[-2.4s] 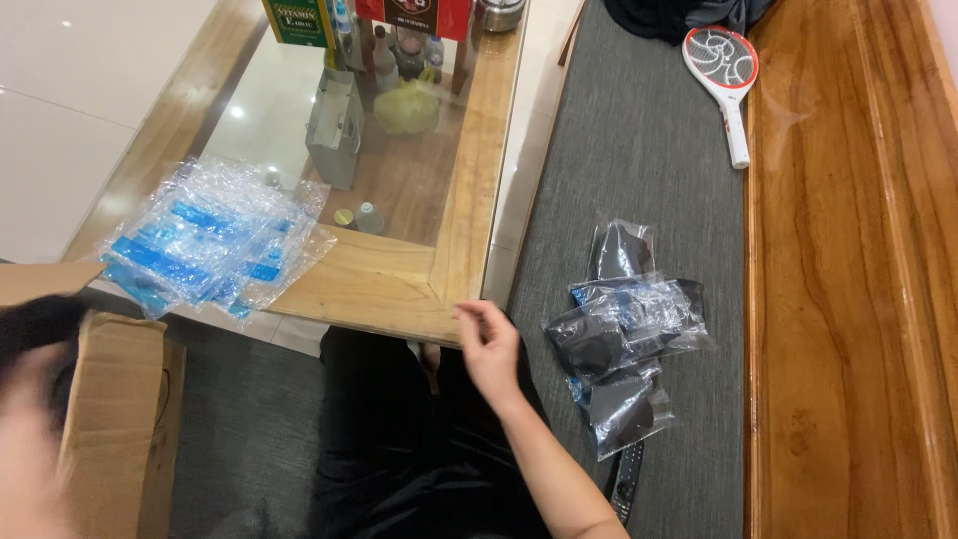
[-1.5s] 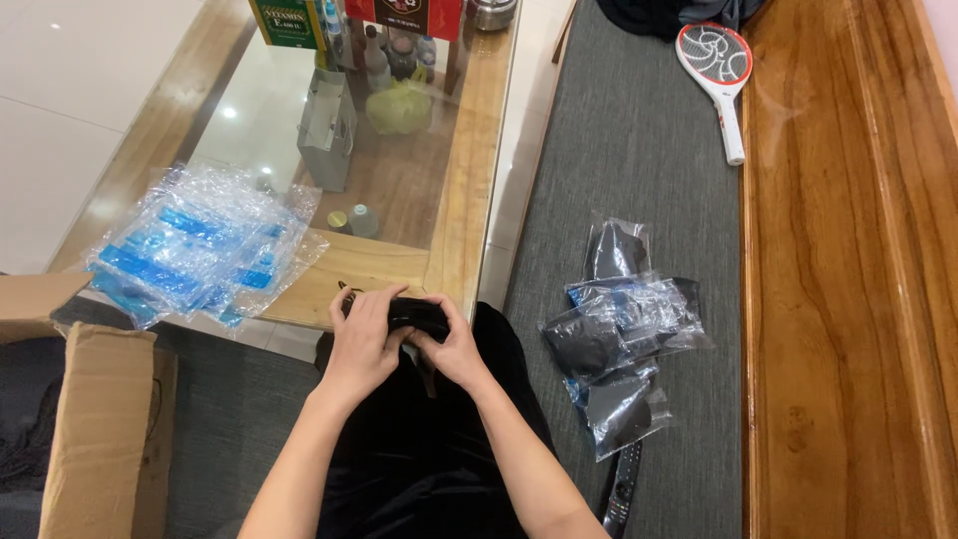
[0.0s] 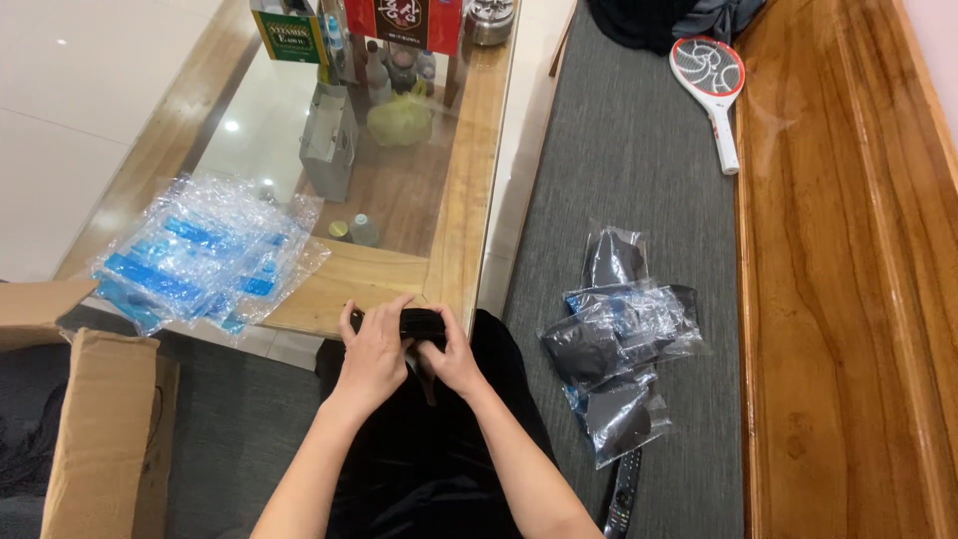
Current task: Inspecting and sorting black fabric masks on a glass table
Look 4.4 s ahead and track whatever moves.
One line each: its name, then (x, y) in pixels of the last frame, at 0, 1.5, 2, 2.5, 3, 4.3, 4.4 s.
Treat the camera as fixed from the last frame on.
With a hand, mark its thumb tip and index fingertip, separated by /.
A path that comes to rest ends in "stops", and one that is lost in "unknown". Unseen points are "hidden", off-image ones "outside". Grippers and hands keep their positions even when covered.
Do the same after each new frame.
stack of black fabric masks: (413, 323) (365, 325) (366, 326) (365, 329) (347, 345) stops
left hand: (404, 345)/(411, 295) (398, 330)/(371, 321) (400, 330)/(376, 320) (406, 335)/(381, 320) (371, 351)/(354, 336) (373, 365)/(347, 340) (373, 366)/(347, 338)
right hand: (421, 343)/(420, 313) (407, 334)/(414, 300) (407, 333)/(412, 318) (411, 329)/(415, 323) (442, 304)/(450, 310) (437, 311)/(447, 297) (437, 312)/(447, 299)

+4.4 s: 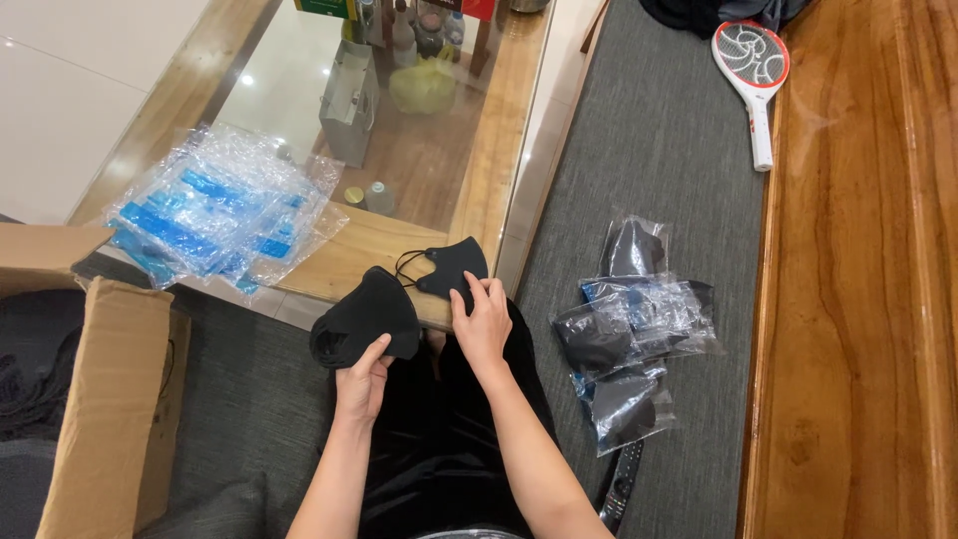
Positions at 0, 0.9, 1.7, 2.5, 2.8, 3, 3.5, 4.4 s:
right hand: (455, 291)/(466, 278) (422, 310)/(420, 290) (395, 326)/(399, 321) (469, 287)/(477, 284) (471, 282)/(482, 274) (471, 282)/(483, 269) stops

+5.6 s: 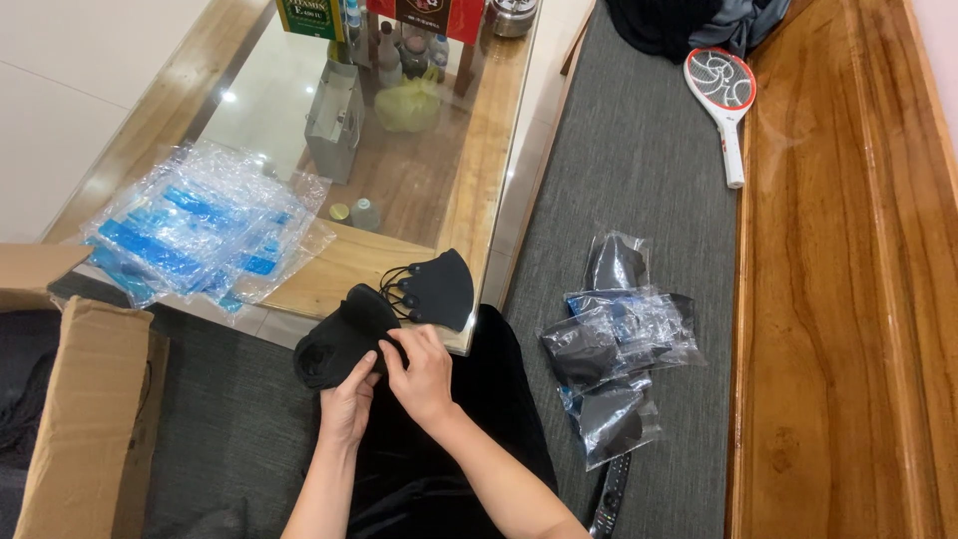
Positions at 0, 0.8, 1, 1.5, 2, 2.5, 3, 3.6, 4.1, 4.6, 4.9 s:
right hand: (385, 342)/(389, 336) (463, 295)/(465, 295) (458, 296)/(463, 294) (435, 309)/(448, 290) (441, 306)/(454, 290) (438, 305)/(447, 287) (376, 331)/(387, 295) (372, 329)/(380, 287) (367, 319)/(365, 292) (364, 322)/(371, 320) (376, 342)/(380, 337)

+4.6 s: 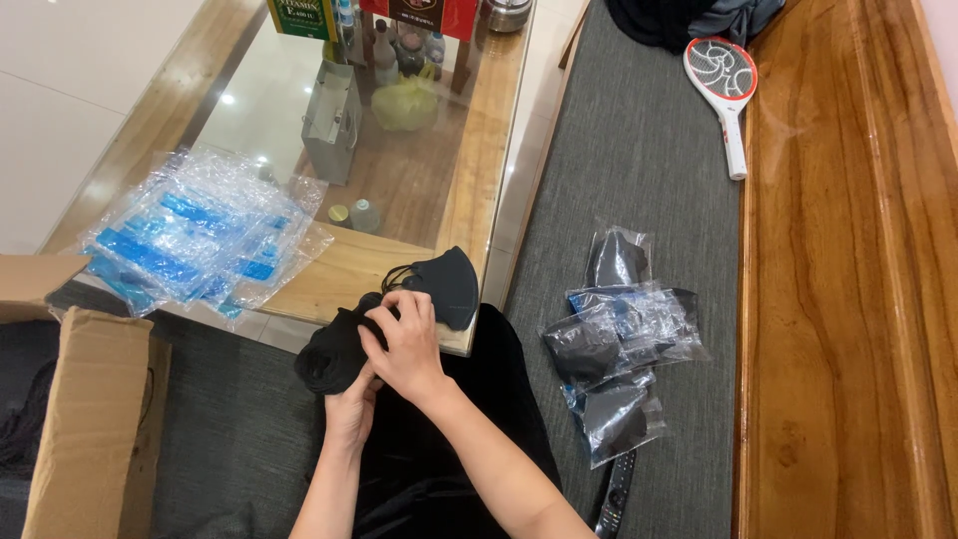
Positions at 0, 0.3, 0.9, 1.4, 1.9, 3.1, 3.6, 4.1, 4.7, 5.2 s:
stack of black fabric masks: (334, 352) (338, 344) stops
black fabric mask: hidden hidden (415, 284) (438, 285) stops
right hand: (363, 325)/(370, 323) (375, 345)/(379, 339) (444, 305)/(443, 302) (457, 304)/(469, 290) (458, 304)/(471, 282) (457, 303)/(464, 285) (432, 303)/(432, 284) (362, 322)/(368, 291) (368, 328)/(373, 318) (389, 339)/(388, 331)

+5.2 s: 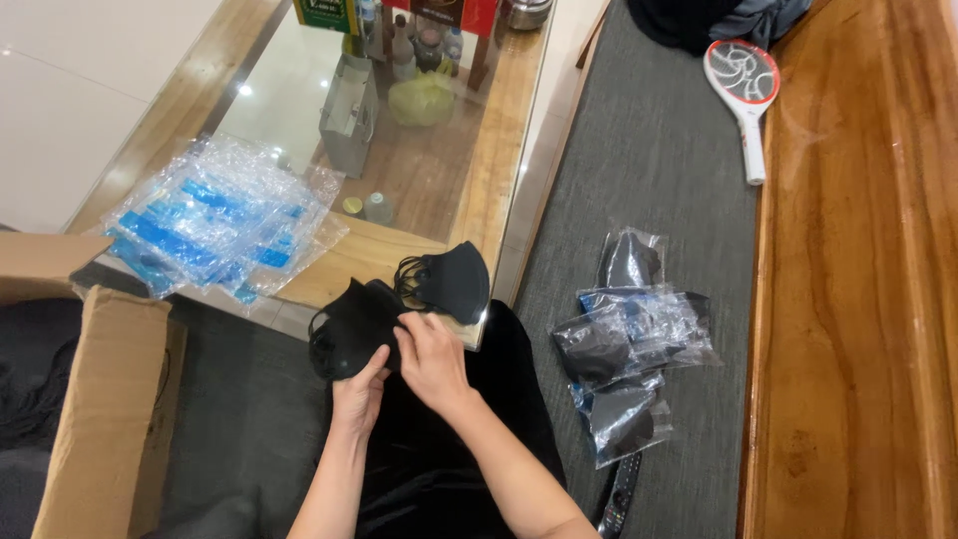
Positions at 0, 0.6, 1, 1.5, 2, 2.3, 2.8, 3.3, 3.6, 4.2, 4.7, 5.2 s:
right hand: (400, 331)/(399, 322) (476, 300)/(475, 296) (473, 301)/(485, 283) (471, 300)/(475, 287) stops

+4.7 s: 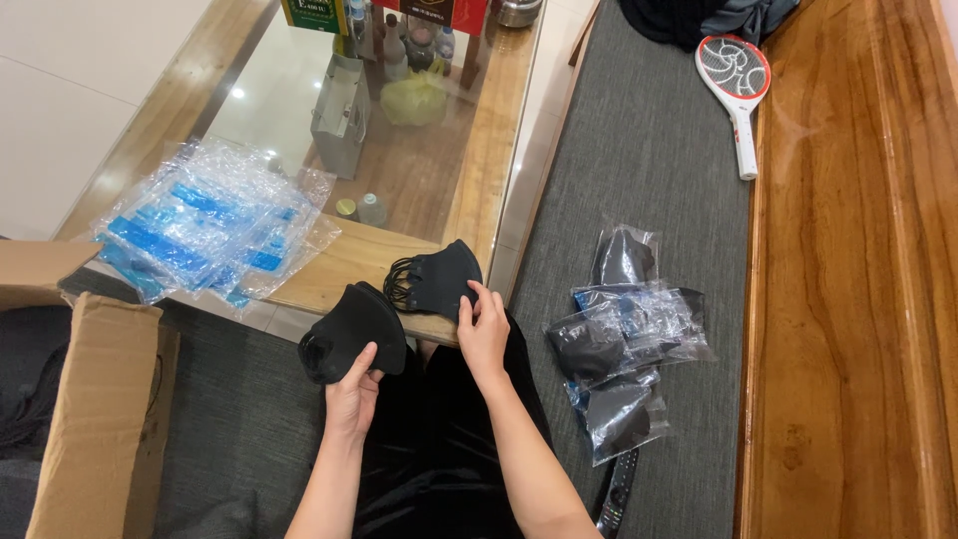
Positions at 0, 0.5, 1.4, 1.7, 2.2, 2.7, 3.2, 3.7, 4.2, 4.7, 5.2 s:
left hand: (372, 347)/(359, 333) (368, 346)/(355, 333) (394, 348)/(370, 325) (393, 348)/(368, 324) (384, 346)/(361, 327) (357, 347)/(353, 345) (357, 346)/(350, 339) (361, 346)/(353, 337) (365, 349)/(354, 335) stops
right hand: (467, 298)/(469, 284) (463, 297)/(465, 284) (377, 313)/(375, 292) (379, 320)/(382, 311) (393, 323)/(397, 319) (458, 288)/(456, 287) (465, 290)/(466, 285) (465, 291)/(471, 284) (468, 291)/(473, 281) (457, 295)/(462, 281) (456, 296)/(463, 280)

